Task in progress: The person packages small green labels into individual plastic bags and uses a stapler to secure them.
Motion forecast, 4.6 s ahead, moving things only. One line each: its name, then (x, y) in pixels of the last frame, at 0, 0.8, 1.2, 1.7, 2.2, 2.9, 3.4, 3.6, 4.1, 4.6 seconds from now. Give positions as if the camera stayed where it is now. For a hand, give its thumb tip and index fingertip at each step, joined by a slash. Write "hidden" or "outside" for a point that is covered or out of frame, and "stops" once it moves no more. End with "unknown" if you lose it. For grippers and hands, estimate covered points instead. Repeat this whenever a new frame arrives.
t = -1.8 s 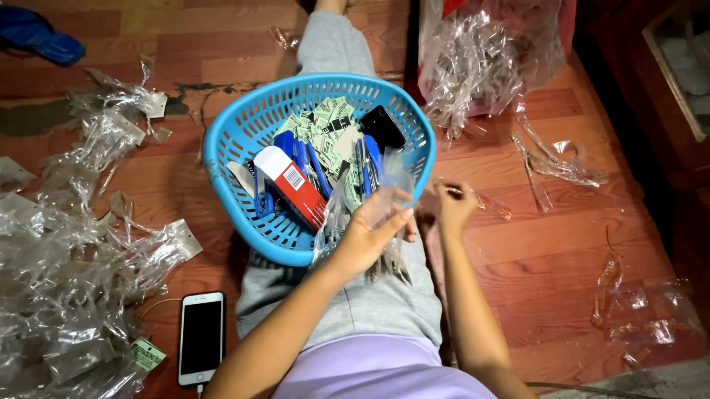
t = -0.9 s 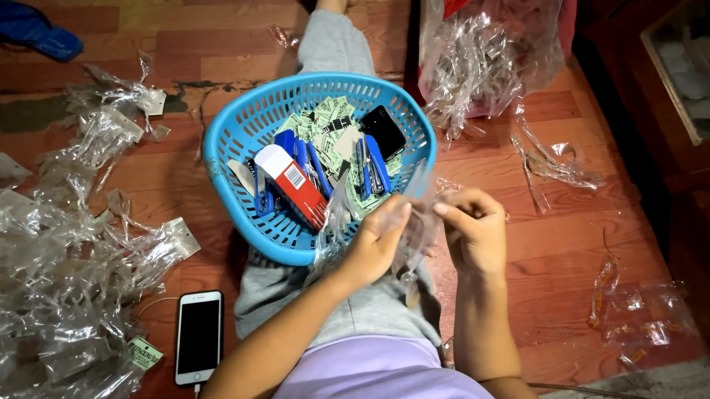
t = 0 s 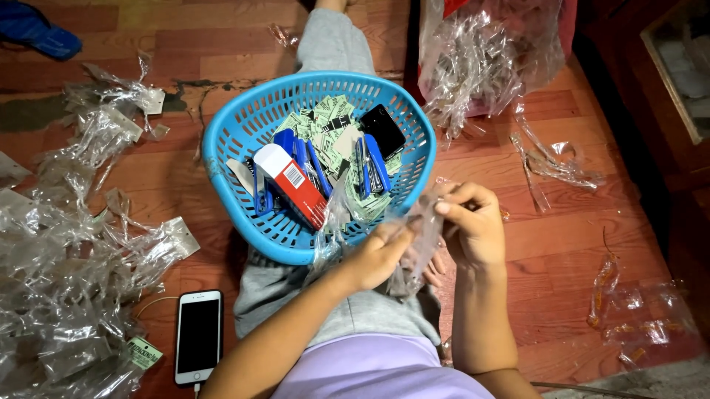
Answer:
blue stapler: (372, 165) (372, 165) (372, 165) (372, 165) (372, 165) (372, 165) (372, 165) (373, 146) (365, 146) (458, 134)
bundle of clear packets with green label: (333, 222) (333, 222) (333, 222) (343, 211) (368, 252) (368, 235) (354, 218) (351, 215) (344, 215) (371, 221)
small bunch of clear plastic packets: (419, 242) (420, 249) (405, 237) (286, 237) (359, 218) hidden hidden hidden hidden hidden
left hand: (417, 228)/(423, 252) (423, 226)/(431, 222) (404, 213)/(428, 203) (254, 183)/(268, 203) (343, 193)/(357, 201) (376, 219)/(386, 215) (373, 189)/(370, 194) (361, 181)/(361, 184) (359, 174)/(359, 197) (366, 199)/(371, 196)
right hand: (434, 208)/(447, 206) (416, 221)/(427, 217) (409, 196)/(417, 190) (362, 197)/(362, 189) (406, 245)/(422, 235) (393, 193)/(430, 172) (383, 168)/(398, 149) (381, 161)/(384, 158) (361, 169)/(378, 153) (490, 106)/(449, 104)

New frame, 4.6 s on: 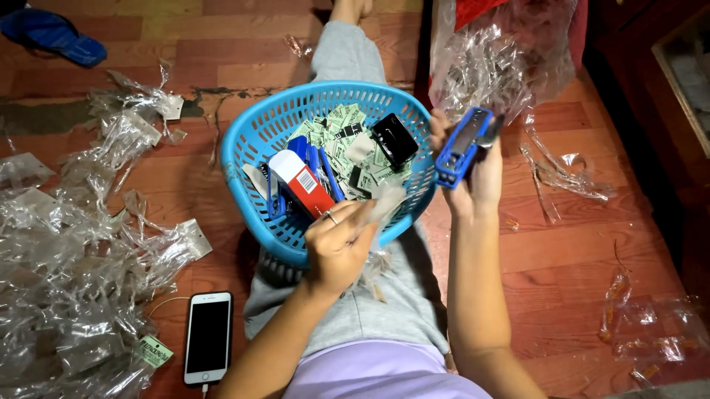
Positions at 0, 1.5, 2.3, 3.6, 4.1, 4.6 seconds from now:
blue stapler: (464, 147) (411, 172) (351, 200) stops
bundle of clear packets with green label: (377, 229) (366, 236) (228, 257) (294, 181) stops
small bunch of clear plastic packets: (560, 177) (560, 177) (560, 177) (565, 233) outside outside
left hand: (373, 208)/(378, 205) (366, 206)/(362, 211) (197, 220)/(176, 256) (332, 232)/(337, 215) (404, 268)/(411, 271) (397, 265)/(405, 271)
right hand: (496, 119)/(456, 117) (395, 131)/(391, 155) (504, 150)/(524, 125) (567, 228)/(555, 225) outside outside

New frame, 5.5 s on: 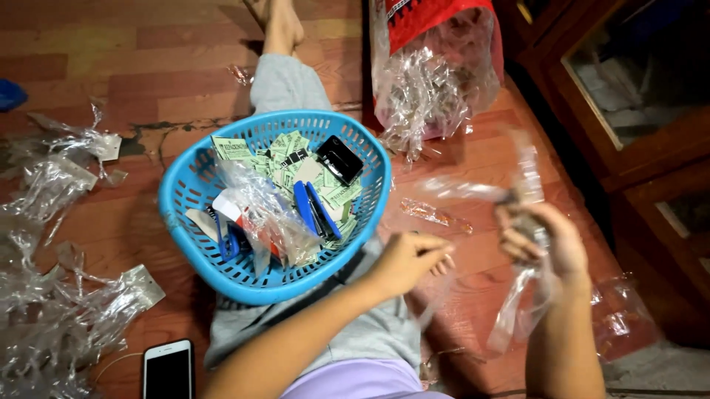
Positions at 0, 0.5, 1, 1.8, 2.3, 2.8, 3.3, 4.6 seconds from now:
small bunch of clear plastic packets: (524, 227) (486, 244) (456, 245) (402, 246) (376, 279) (372, 249) (360, 260) (368, 231)
left hand: (454, 249)/(458, 252) (448, 256)/(447, 238) (437, 260)/(441, 240) (323, 169)/(358, 173) (385, 235)/(396, 261) (381, 253)/(398, 261) (378, 256)/(380, 243) (389, 235)/(384, 225)
right hand: (524, 198)/(505, 207) (484, 230)/(481, 239) outside/(709, 266) (400, 240)/(398, 254) (391, 321)/(387, 285) (404, 254)/(396, 250) (379, 316)/(386, 297) (390, 240)/(402, 235)

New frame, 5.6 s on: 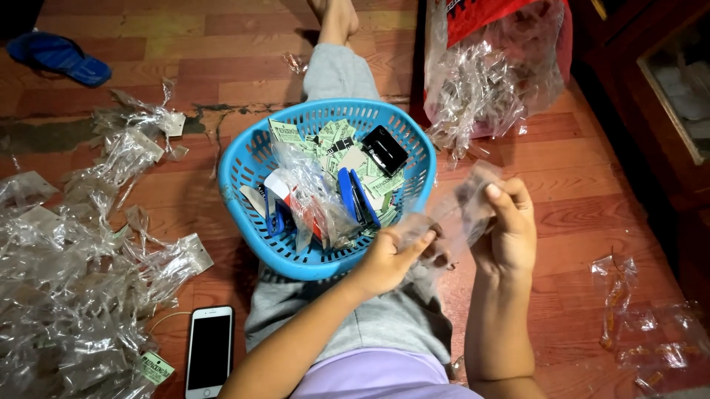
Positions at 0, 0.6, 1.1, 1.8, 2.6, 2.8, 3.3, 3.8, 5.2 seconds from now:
bundle of clear packets with green label: (307, 185) (307, 185) (307, 185) (307, 185) (307, 185) (307, 185) (307, 185) (307, 185) (370, 248)
small bunch of clear plastic packets: (446, 224) (442, 249) (427, 245) (426, 261) (422, 253) (425, 253) (424, 265) (357, 224) hidden
left hand: (434, 239)/(441, 232) (428, 225)/(434, 226) (423, 226)/(429, 227) (421, 240)/(429, 264) (417, 230)/(431, 239) (409, 231)/(420, 254) (416, 239)/(416, 269) (359, 200)/(362, 197) (364, 261)/(380, 227)
right hand: (486, 183)/(495, 199) (495, 232)/(504, 236) (432, 216)/(443, 220) (423, 238)/(436, 237) (435, 228)/(445, 232) (434, 223)/(440, 201) (420, 233)/(433, 233) (340, 132)/(337, 127) (396, 207)/(419, 203)

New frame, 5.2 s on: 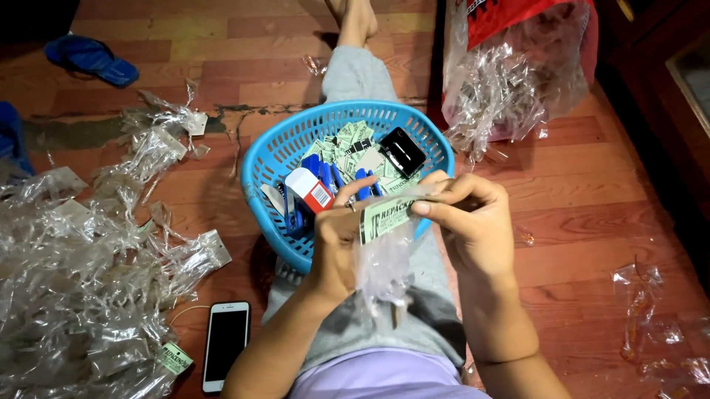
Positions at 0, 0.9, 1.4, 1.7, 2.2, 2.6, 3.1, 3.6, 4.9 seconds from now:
blue stapler: (367, 184) (378, 184) (381, 184) (456, 175) (449, 191) (441, 194) (405, 170) (373, 198) (373, 198)
bundle of clear packets with green label: (385, 249) (370, 233) (355, 241) (383, 239) (388, 242) (389, 242) (371, 244) (233, 259) hidden
clear packet with orange contents: (637, 316) (637, 316) (637, 316) (637, 316) (637, 316) (637, 316) (637, 316) (637, 316) (652, 330)
left hand: (379, 262)/(395, 229) (389, 199)/(376, 184) (361, 209)/(351, 200) (380, 215)/(383, 214) (386, 215)/(388, 216) (390, 219)/(390, 220) (375, 218)/(367, 211) (180, 235)/(176, 204) unknown
right hand: (411, 209)/(434, 206) (408, 163)/(411, 148) (375, 194)/(386, 193) (453, 157)/(436, 150) (483, 165)/(429, 174) (475, 171)/(426, 180) (392, 140)/(389, 155) (397, 180)/(394, 166) (629, 317)/(647, 318)

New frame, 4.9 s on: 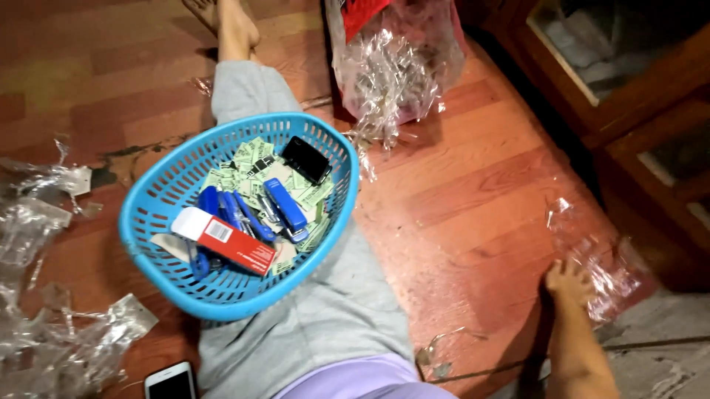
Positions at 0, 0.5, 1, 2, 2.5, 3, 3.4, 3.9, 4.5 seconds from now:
blue plastic basket: (242, 214) (242, 214) (242, 214) (242, 214) (235, 217) (248, 224) (287, 213) stops
white smartphone: (170, 383) (170, 383) (170, 383) (170, 383) (170, 383) (179, 394) outside outside outside
red rice sack of plastic packets: (395, 58) (395, 58) (395, 58) outside (402, 56) (404, 81) stops
right hand: (558, 254)/(573, 250) (426, 196)/(426, 184) (356, 160)/(369, 149) (390, 130)/(389, 132) (362, 176)/(366, 181) (376, 232)/(377, 217) (395, 229)/(393, 218) (376, 278)/(379, 257) (322, 322)/(317, 338)

